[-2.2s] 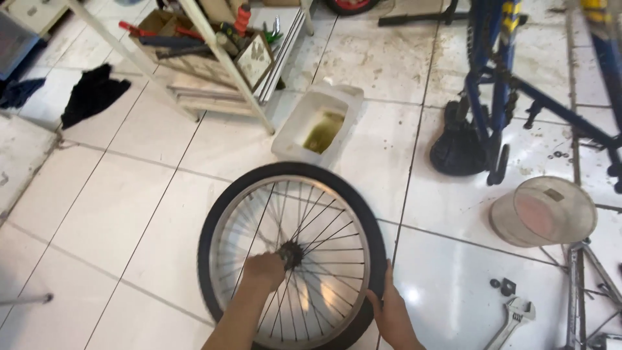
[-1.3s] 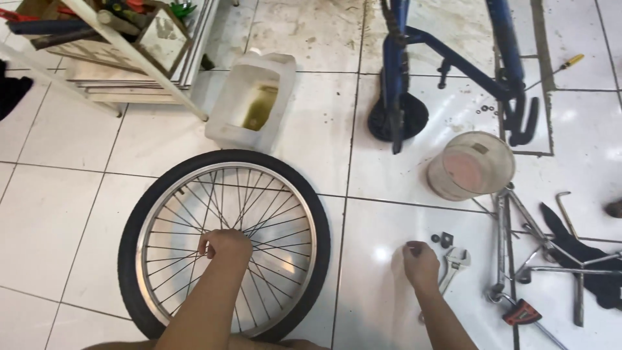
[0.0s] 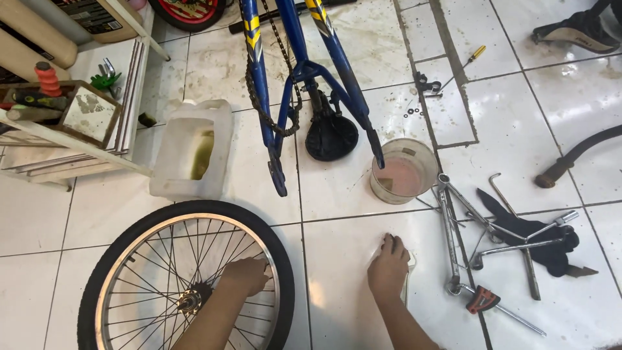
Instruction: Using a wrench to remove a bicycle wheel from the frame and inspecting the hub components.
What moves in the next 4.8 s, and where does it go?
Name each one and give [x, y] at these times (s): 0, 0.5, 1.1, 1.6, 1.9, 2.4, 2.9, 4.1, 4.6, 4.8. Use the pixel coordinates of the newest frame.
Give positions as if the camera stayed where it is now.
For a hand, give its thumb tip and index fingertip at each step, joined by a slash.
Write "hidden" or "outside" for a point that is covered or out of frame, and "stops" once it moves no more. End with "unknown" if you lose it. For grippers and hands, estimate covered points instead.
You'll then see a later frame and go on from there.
small dark axle nuts and washers: [388, 240] [381, 245] [360, 267] [350, 277] [353, 283] [350, 284] [353, 281] [353, 288] [353, 290] [344, 291]
left hand: [265, 277]/[263, 270] [277, 280]/[273, 273] [338, 299]/[335, 288] [345, 295]/[341, 265] [348, 304]/[346, 271] [344, 307]/[346, 273] [343, 299]/[346, 279] [346, 299]/[350, 289] [342, 310]/[348, 291] [339, 313]/[340, 289]
right hand: [382, 257]/[388, 236] [378, 253]/[388, 242] [364, 282]/[358, 272] [351, 288]/[355, 266] [350, 293]/[351, 271] [352, 295]/[349, 285] [354, 290]/[350, 275] [351, 290]/[354, 275] [350, 293]/[359, 274] [342, 293]/[346, 278]

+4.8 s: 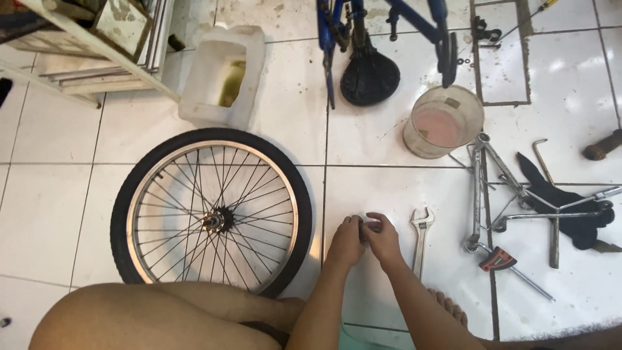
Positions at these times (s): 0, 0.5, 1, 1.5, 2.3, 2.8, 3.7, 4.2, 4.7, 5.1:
spoked bicycle wheel with black tire: [214, 220] [214, 220] [214, 220] [214, 220] [214, 220] [214, 220] [214, 220] [214, 220] [208, 227] [195, 230]
small dark axle nuts and washers: [363, 227] [359, 233] [360, 248] [357, 245] [351, 241] [351, 241] [340, 235] [286, 223] [232, 235] [228, 250]
left hand: [357, 245]/[361, 224] [350, 255]/[354, 235] [354, 254]/[353, 246] [352, 247]/[355, 238] [342, 244]/[345, 236] [350, 249]/[348, 242] [340, 235]/[337, 231] [285, 219]/[292, 219] [224, 231]/[234, 234] [227, 240]/[236, 248]
right hand: [362, 229]/[366, 217] [357, 233]/[364, 223] [382, 229]/[374, 228] [357, 254]/[363, 243] [357, 245]/[363, 241] [361, 243]/[357, 239] [343, 235]/[347, 234] [278, 225]/[281, 218] [264, 250]/[273, 236] [281, 263]/[285, 232]

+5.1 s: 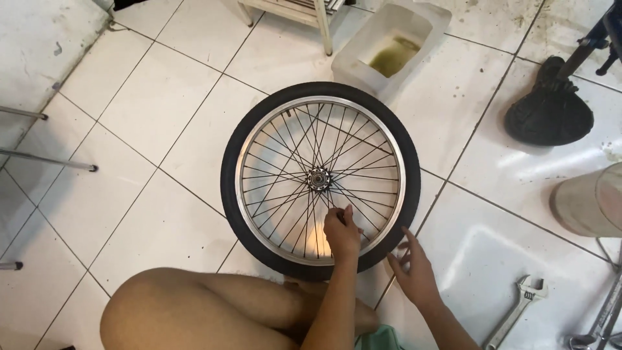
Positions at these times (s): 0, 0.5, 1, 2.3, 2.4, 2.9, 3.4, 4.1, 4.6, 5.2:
spoked bicycle wheel with black tire: [321, 180] [310, 175] [292, 159] [280, 149] [280, 151] [285, 155] stops
small dark axle nuts and washers: [342, 215] [338, 217] [318, 206] [349, 168] [353, 168] [387, 164] [401, 203] [409, 198] [476, 245] [447, 266]
cut-open white plastic jerrycan: [391, 51] [391, 51] [391, 51] [402, 64] [411, 73] [439, 156] [434, 252] [445, 220] [448, 222] [448, 225]
left hand: [347, 206]/[349, 216] [345, 213]/[339, 217] [321, 197]/[321, 201] [354, 162]/[361, 167] [355, 160]/[361, 166] [393, 156]/[393, 159] [412, 196]/[412, 202] [422, 191]/[419, 195] [490, 251]/[478, 249] [459, 263]/[447, 260]
right hand: [389, 256]/[404, 228] [362, 256]/[378, 228] [357, 266]/[351, 247] [378, 96]/[410, 82] [396, 107]/[414, 97] [443, 213]/[456, 192] [482, 229]/[501, 228] [525, 226]/[524, 211] [526, 233]/[521, 221] [521, 233]/[511, 223]

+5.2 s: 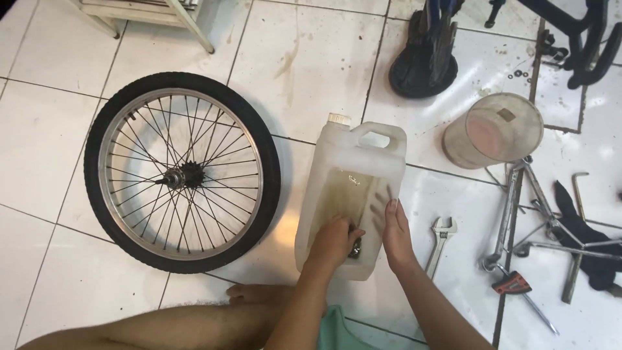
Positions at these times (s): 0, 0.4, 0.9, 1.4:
left hand: [361, 234]/[354, 233] [354, 228]/[340, 225] [358, 236]/[347, 232] [360, 246]/[342, 249]

